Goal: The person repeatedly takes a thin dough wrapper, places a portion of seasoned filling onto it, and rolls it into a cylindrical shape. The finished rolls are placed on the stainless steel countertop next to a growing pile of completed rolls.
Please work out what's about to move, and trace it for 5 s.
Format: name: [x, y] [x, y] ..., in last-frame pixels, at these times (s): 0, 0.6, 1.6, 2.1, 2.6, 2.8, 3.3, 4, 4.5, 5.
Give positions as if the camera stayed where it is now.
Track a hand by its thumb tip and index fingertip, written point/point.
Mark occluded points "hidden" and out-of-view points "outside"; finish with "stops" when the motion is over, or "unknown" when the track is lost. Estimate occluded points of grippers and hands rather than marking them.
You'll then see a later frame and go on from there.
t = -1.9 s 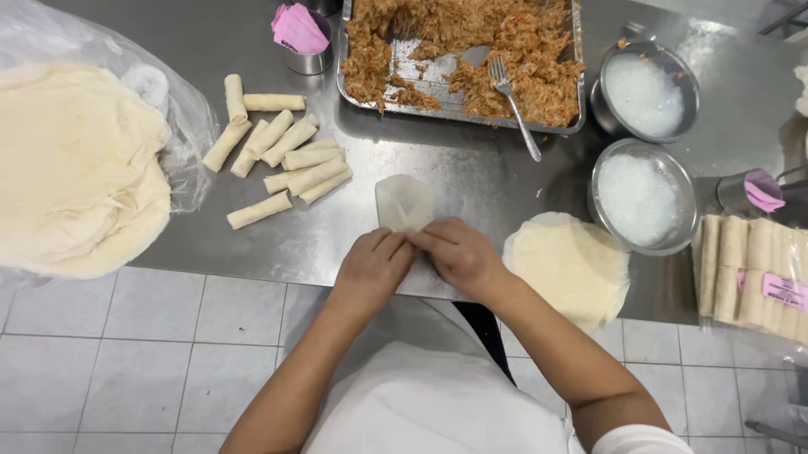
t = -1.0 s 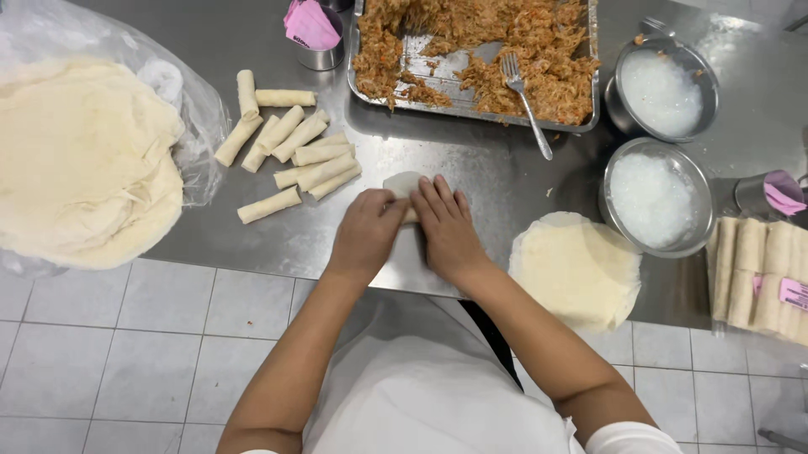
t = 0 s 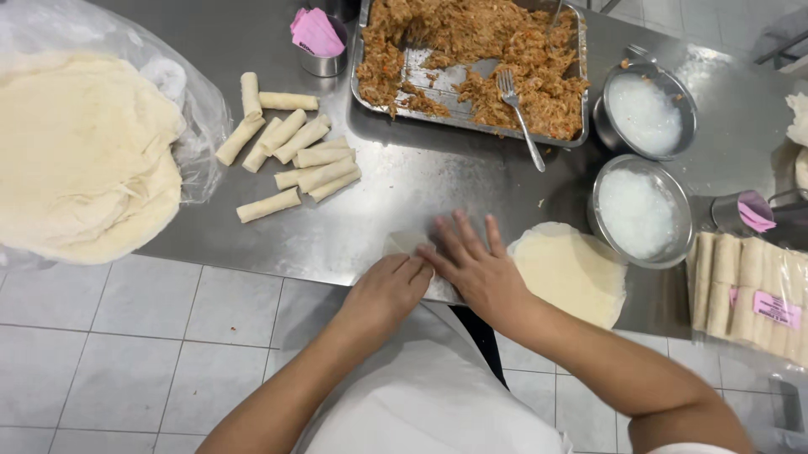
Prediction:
thin wrapper rolled into a spring roll: [410, 255] [410, 271] [401, 237] [402, 226] [326, 170] [278, 169] stops
thin wrapper rolled into a spring roll: hidden hidden hidden hidden hidden hidden [412, 244] [415, 251] [458, 232] [405, 243]
small stack of round wrappers: [566, 277] [566, 277] [566, 277] [563, 277] [545, 277] [499, 267] [417, 246] [532, 267] [557, 275] [557, 275]
left hand: [411, 281]/[430, 268] [405, 277]/[416, 269] [389, 212]/[385, 219] [445, 264]/[432, 220] [372, 202]/[372, 173] [476, 267]/[483, 257] [443, 258]/[447, 261] [353, 206]/[359, 199] [450, 209]/[453, 151] [337, 273]/[315, 229]
right hand: [452, 273]/[419, 247] [412, 255]/[378, 242] [432, 250]/[419, 220] [544, 281]/[543, 270] [581, 271]/[582, 266] [507, 270]/[500, 260] [468, 268]/[479, 242] [584, 281]/[603, 255] [440, 283]/[485, 225] [447, 317]/[441, 285]

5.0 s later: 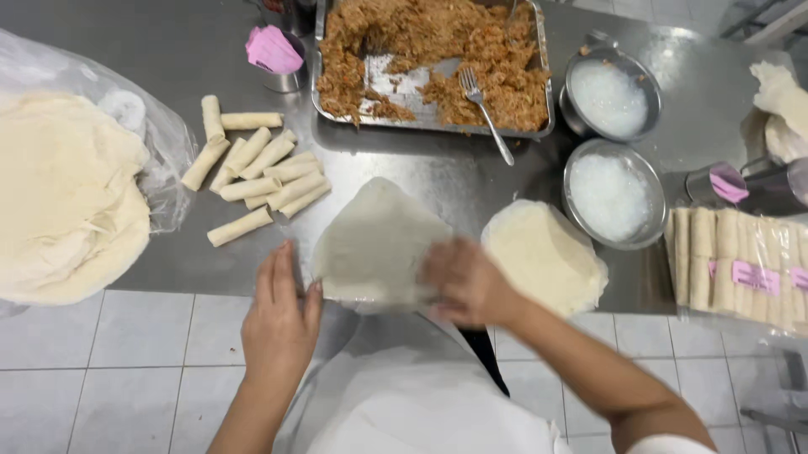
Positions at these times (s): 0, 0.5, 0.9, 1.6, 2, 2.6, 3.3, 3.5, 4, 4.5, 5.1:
thin wrapper rolled into a spring roll: [379, 246] [379, 242] [379, 242] [374, 246] [377, 250] [377, 230] [394, 225] [393, 221] [372, 216] [369, 213] [385, 215]
metal fork: [486, 116] [478, 69] [419, 89] [413, 224] [506, 129] [504, 142] stops
left hand: [315, 283]/[286, 242] [384, 294]/[397, 274] [396, 306]/[395, 275] [398, 297]/[390, 296] [381, 312]/[388, 309] [388, 264]/[386, 245] [393, 265]/[389, 229] [388, 255]/[387, 247] [371, 246]/[371, 243] [357, 219]/[355, 219] [387, 234]/[391, 188]
right hand: [429, 316]/[420, 284] [499, 98]/[491, 89] [444, 103]/[427, 96] [459, 229]/[446, 222] [556, 165]/[521, 134] [393, 266]/[394, 258] [437, 254]/[432, 244] [435, 241]/[428, 234] [382, 253]/[374, 237] [389, 229]/[373, 198] [586, 208]/[597, 199]

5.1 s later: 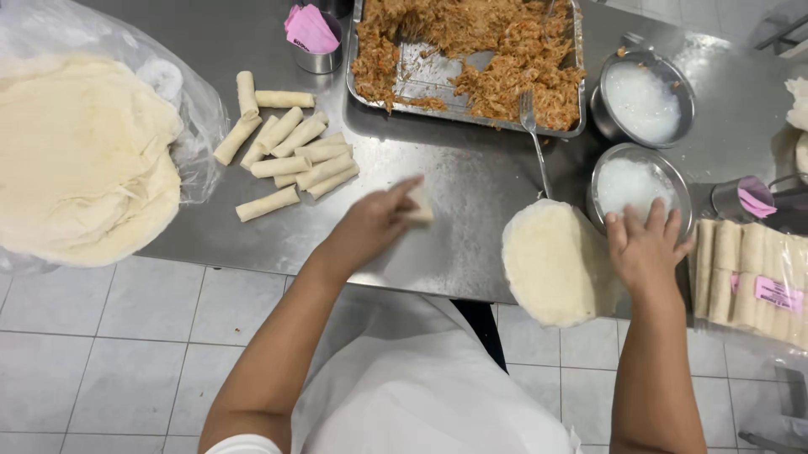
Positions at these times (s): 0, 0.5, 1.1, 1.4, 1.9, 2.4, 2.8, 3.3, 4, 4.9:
thin wrapper rolled into a spring roll: [414, 206] [411, 244] [410, 259] [407, 244] [406, 225] [407, 201] [347, 197] [250, 190] stops
thin wrapper rolled into a spring roll: hidden hidden hidden hidden hidden hidden hidden hidden [405, 244] [384, 242]
small stack of round wrappers: [561, 262] [561, 262] [561, 262] [561, 262] [561, 262] [557, 256] [545, 257] [404, 228] [417, 231] [553, 251]
left hand: [414, 225]/[423, 179] [409, 268]/[427, 257] [397, 270]/[406, 256] [386, 263]/[392, 254] [416, 244]/[393, 189] [450, 235]/[437, 186] [319, 154]/[311, 108] [436, 252]/[438, 239] [424, 255]/[429, 251] [352, 203]/[364, 207]
right hand: [614, 215]/[624, 207] [449, 249]/[413, 225] [404, 254]/[379, 243] [426, 266]/[399, 249] [423, 238]/[428, 193] [575, 268]/[586, 246] [564, 269]/[570, 259] [464, 257]/[463, 225] [465, 254]/[481, 217] [603, 254]/[602, 250]

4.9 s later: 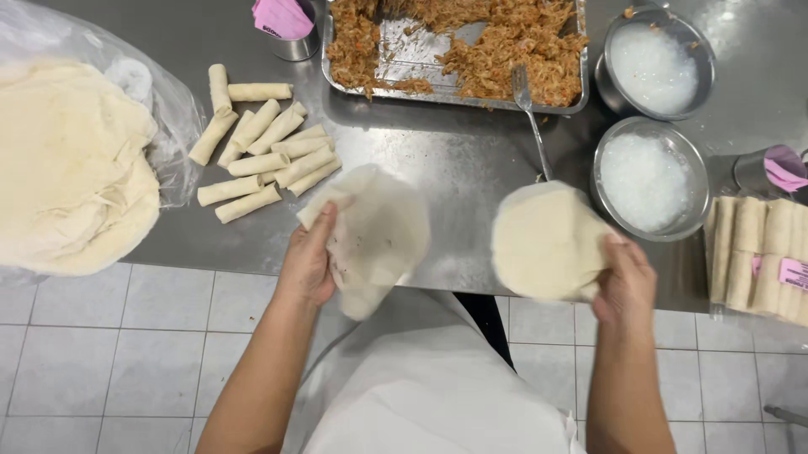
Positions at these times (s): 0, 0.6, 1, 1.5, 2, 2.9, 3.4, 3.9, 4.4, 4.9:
thin wrapper rolled into a spring roll: [372, 237] [440, 262] [394, 218] [389, 226] [389, 226] [387, 224] [388, 229] [387, 208] [384, 212] [401, 205]
metal fork: [533, 122] [533, 122] [529, 107] [497, 77] [440, 38] [437, 252] [475, 145] [514, 139] stops
left hand: [334, 198]/[349, 201] [392, 265]/[394, 255] [364, 247]/[370, 239] [379, 279]/[410, 252] [398, 294]/[414, 263] [394, 284]/[390, 280] [402, 292]/[403, 286] [390, 233]/[390, 208] [341, 268]/[339, 261] [399, 245]/[393, 224]
right hand: [609, 240]/[610, 236] [471, 252]/[467, 249] [502, 157]/[518, 126] [504, 85]/[492, 68] [468, 62]/[444, 49] [479, 252]/[458, 249] [511, 179]/[495, 162] [402, 239]/[399, 225] [411, 232]/[398, 231] [446, 227]/[436, 220]

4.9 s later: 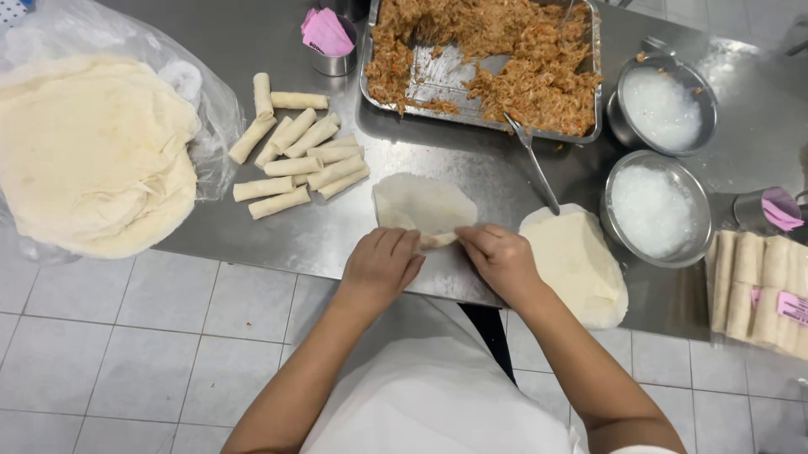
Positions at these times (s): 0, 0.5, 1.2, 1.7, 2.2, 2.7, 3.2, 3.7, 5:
thin wrapper rolled into a spring roll: [423, 214] [399, 210] [400, 198] [430, 256] [418, 254] [414, 265] [416, 249] [415, 234] [252, 174]
small stack of round wrappers: [571, 266] [571, 266] [571, 266] [571, 266] [571, 266] [571, 266] [571, 266] [571, 266] [445, 248]
left hand: [420, 252]/[417, 231] [400, 247]/[400, 237] [416, 218]/[431, 200] [425, 271]/[439, 270] [419, 270]/[433, 266] [416, 269]/[423, 259] [407, 248]/[399, 247] [409, 212]/[404, 215] [500, 269]/[478, 228]
right hand: [465, 238]/[455, 231] [416, 253]/[407, 239] [433, 217]/[424, 184] [638, 235]/[656, 222] [455, 238]/[421, 214] [421, 256]/[391, 242] [433, 255]/[424, 247] [448, 246]/[437, 215] [496, 252]/[497, 213]

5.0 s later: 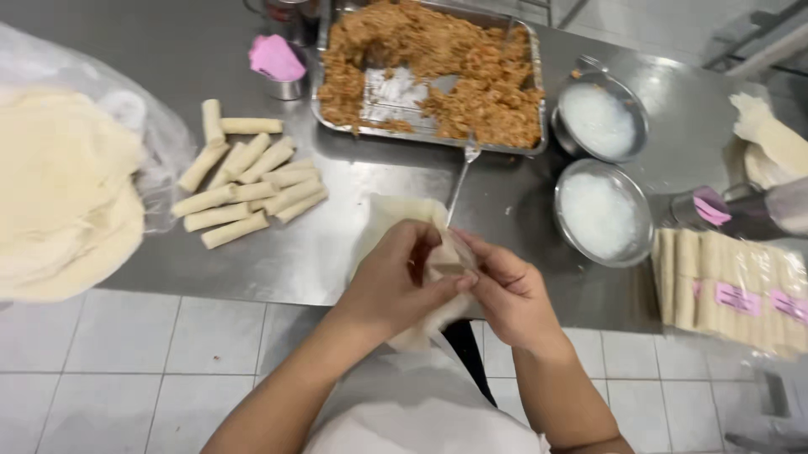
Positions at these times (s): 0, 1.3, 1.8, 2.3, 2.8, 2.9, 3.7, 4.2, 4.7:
thin torn dough wrapper: hidden [440, 305] [438, 306] [370, 266] [461, 326] [448, 308] [401, 263] stops
small stack of round wrappers: [407, 267] [455, 315] [457, 320] [549, 281] [540, 298] stops
metal fork: [461, 180] [461, 180] [461, 180] [461, 180] [461, 180] [461, 180] [461, 180] [479, 158] [431, 56]
left hand: [462, 284]/[439, 244] [428, 280]/[426, 270] [446, 292]/[429, 269] [342, 230]/[354, 232] [428, 303]/[435, 288] [406, 298]/[412, 286] [376, 326]/[380, 319] [412, 262]/[416, 248] [396, 323]/[411, 284]
right hand: [458, 267]/[457, 229] [488, 292]/[458, 265] [447, 297]/[444, 287] [600, 294]/[608, 285] [480, 327]/[482, 308] [475, 313]/[474, 294] [402, 301]/[402, 282] [489, 195]/[491, 169] [442, 73]/[439, 66]

